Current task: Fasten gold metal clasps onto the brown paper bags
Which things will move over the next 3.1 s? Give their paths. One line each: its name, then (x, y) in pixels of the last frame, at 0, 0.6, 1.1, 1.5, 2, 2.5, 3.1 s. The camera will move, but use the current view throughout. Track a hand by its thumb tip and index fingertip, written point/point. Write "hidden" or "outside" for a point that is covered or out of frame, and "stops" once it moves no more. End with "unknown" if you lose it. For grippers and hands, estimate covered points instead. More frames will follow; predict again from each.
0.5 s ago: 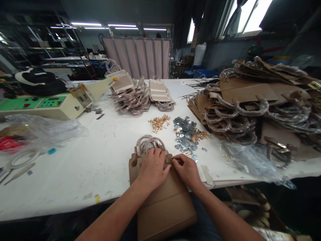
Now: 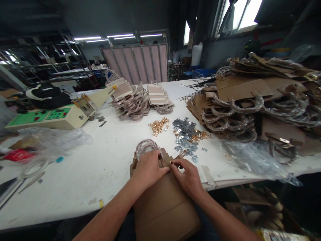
brown bag with wrapped handles: (163, 197) (163, 205) (162, 207) (162, 203) (160, 182) (155, 175) (153, 185)
small gold metal clasp: (171, 163) (171, 166) (173, 168) (175, 168) (173, 158) (166, 154) hidden
left hand: (167, 167)/(161, 158) (166, 167)/(166, 159) (167, 167)/(166, 166) (168, 168)/(166, 166) (149, 164)/(135, 151) (141, 165)/(134, 154) (156, 168)/(156, 159)
right hand: (174, 165)/(171, 164) (176, 171)/(172, 169) (177, 170)/(174, 160) (173, 173)/(174, 156) (173, 162)/(174, 160) (175, 134)/(177, 133) (162, 154)/(161, 154)

